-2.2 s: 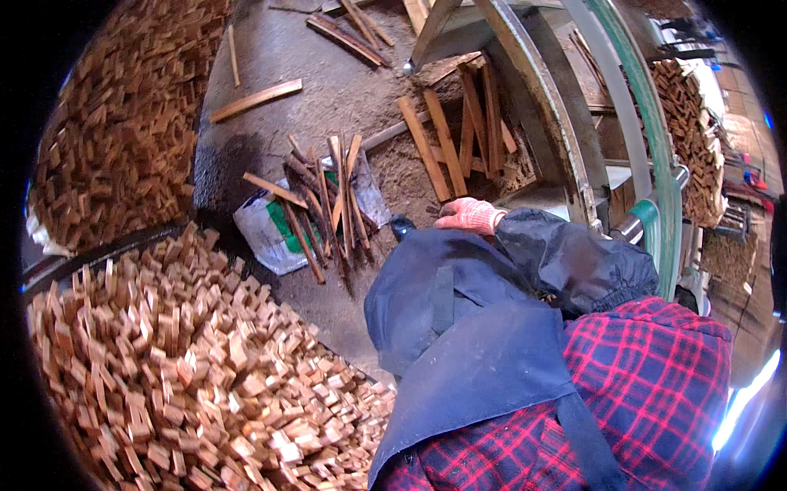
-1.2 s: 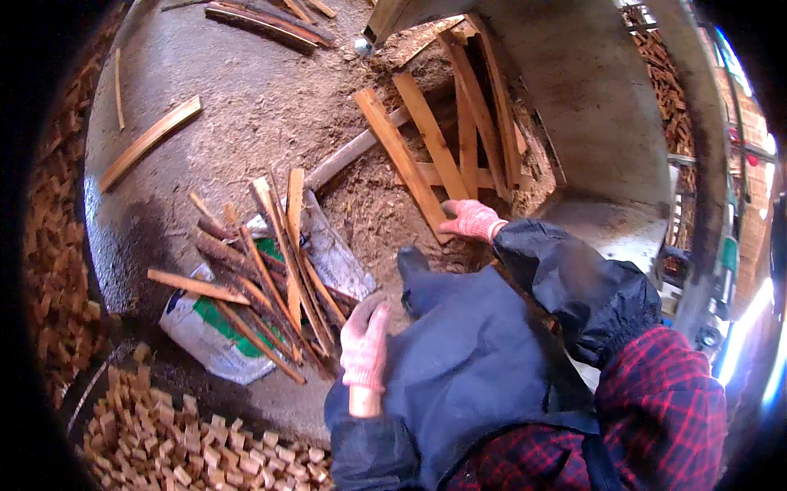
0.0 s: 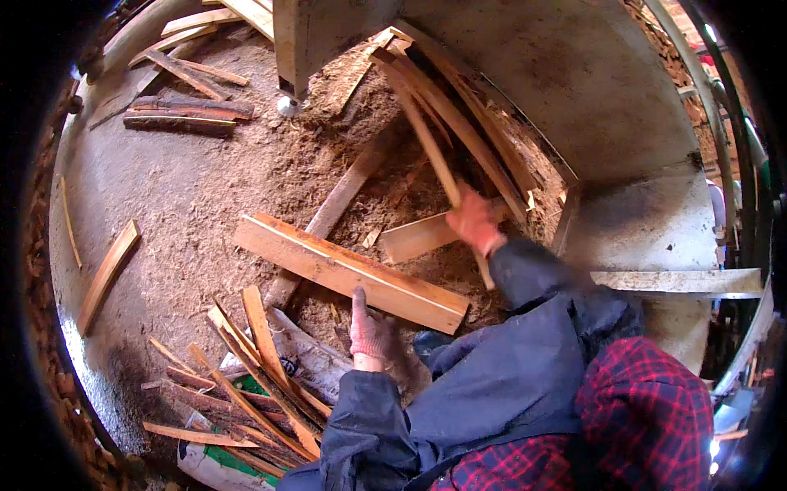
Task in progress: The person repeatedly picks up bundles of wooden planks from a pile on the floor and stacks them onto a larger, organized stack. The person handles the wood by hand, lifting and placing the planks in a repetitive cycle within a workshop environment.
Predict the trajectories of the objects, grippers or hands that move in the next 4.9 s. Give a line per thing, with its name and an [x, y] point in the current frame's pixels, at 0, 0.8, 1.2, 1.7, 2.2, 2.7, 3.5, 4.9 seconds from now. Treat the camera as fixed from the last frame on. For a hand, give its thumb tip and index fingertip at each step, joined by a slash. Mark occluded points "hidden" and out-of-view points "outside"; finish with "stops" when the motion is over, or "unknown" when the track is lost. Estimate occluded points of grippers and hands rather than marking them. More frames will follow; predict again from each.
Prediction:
bundle of wooden planks: [350, 271] [342, 272] [368, 256] [362, 263] stops
dark bark-covered wood strip: hidden hidden [456, 90] [445, 101] [331, 317] [288, 313] [176, 479] [223, 383]
bark-edged wood strip: hidden hidden hidden hidden [437, 122] [460, 100] outside [281, 367]
narrow wooden plank: [443, 172] [370, 245] [370, 245] [370, 245] [370, 245] [370, 245] hidden hidden
long brown wooden plank: [461, 125] [426, 123] [382, 214] stops
left hand: [355, 293]/[368, 286] [350, 295]/[363, 289] [357, 291]/[369, 285] [352, 304]/[357, 295] [330, 307]/[331, 296] [323, 320]/[310, 296] [130, 472]/[125, 439] [263, 429]/[236, 430]
right hand: [449, 212]/[458, 195] [466, 168]/[469, 156] [465, 147]/[488, 114] [457, 154]/[472, 143] [403, 207]/[404, 183] [479, 149]/[482, 123] [214, 472]/[205, 439] [393, 242]/[416, 201]

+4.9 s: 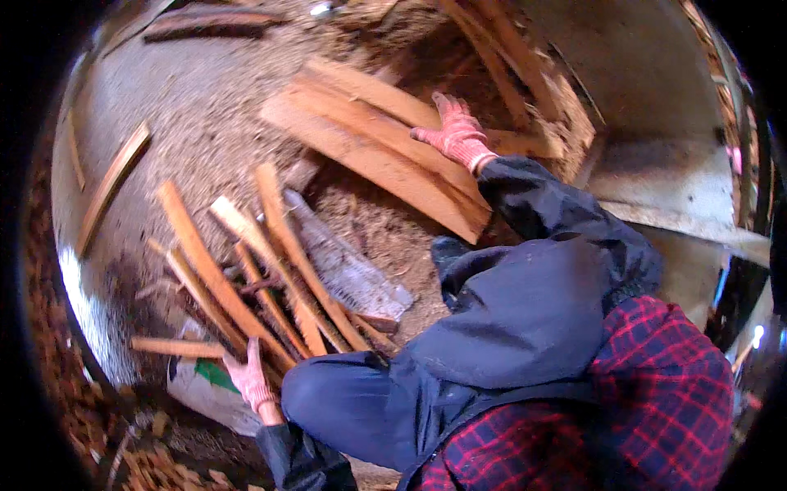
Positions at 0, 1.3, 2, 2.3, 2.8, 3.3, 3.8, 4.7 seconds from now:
wide flat wooden plank: [510, 142] [492, 59] [475, 15] [483, 16] [387, 93] [410, 70] stops
left hand: [255, 340]/[227, 344] [273, 341]/[247, 356] [267, 353]/[241, 372] [266, 353]/[237, 367] [263, 354]/[242, 383] [267, 372]/[244, 370] [262, 362]/[242, 379] [265, 371]/[240, 380]
right hand: [410, 136]/[435, 101] [503, 115]/[523, 87] [471, 77]/[490, 52] [488, 69]/[494, 58] [480, 65]/[496, 40] [491, 56]/[491, 40] [479, 81]/[492, 66] [484, 107]/[489, 100]

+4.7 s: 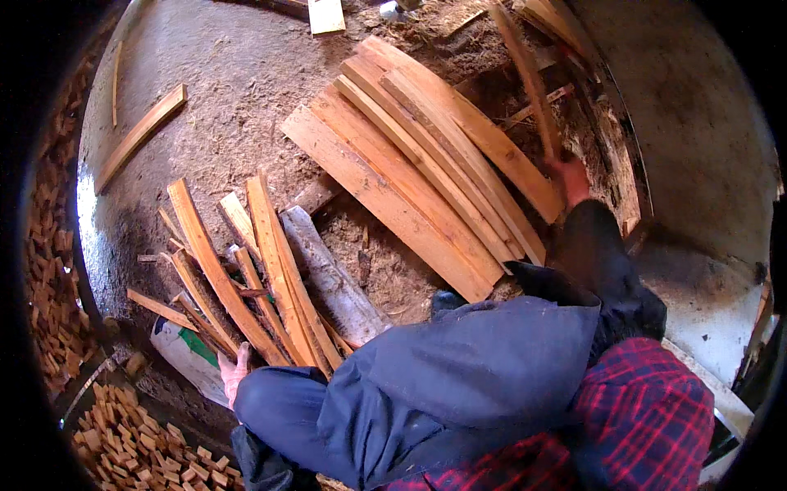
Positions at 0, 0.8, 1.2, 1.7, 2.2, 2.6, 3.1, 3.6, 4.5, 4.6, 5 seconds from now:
bundle of wooden planks: [412, 169] [417, 178] [411, 193] [409, 195] [399, 153] [278, 81] outside hidden hidden hidden hidden
left hand: [245, 353]/[221, 351] [390, 227]/[398, 226] [386, 227]/[394, 217] [410, 226]/[397, 212] [399, 204]/[409, 188] unknown
right hand: [542, 162]/[550, 155] [488, 149]/[473, 142] [445, 209]/[436, 167] [444, 223]/[427, 193] [453, 165]/[430, 167] unknown

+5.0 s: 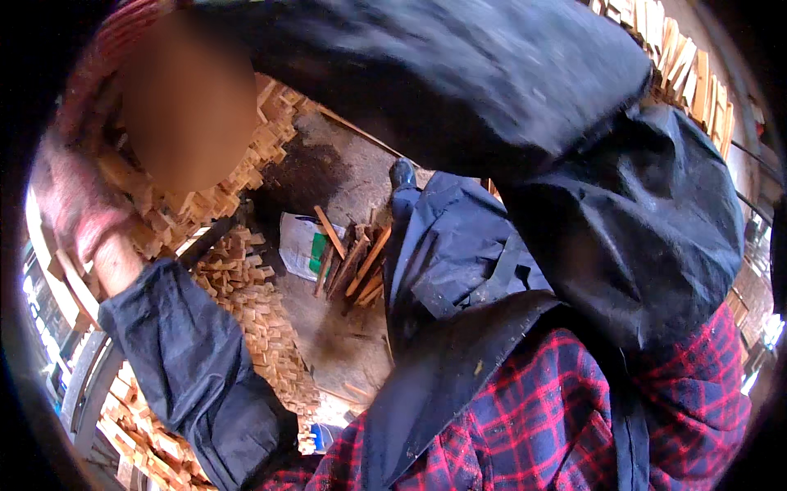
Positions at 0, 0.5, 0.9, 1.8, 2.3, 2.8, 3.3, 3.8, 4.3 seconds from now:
single light wooden plank: [363, 133] [363, 133] [362, 142] [583, 81] hidden hidden hidden hidden hidden
right hand: [208, 150]/[114, 69] [462, 189]/[470, 177] [446, 171]/[445, 170] [583, 227]/[563, 206] unknown

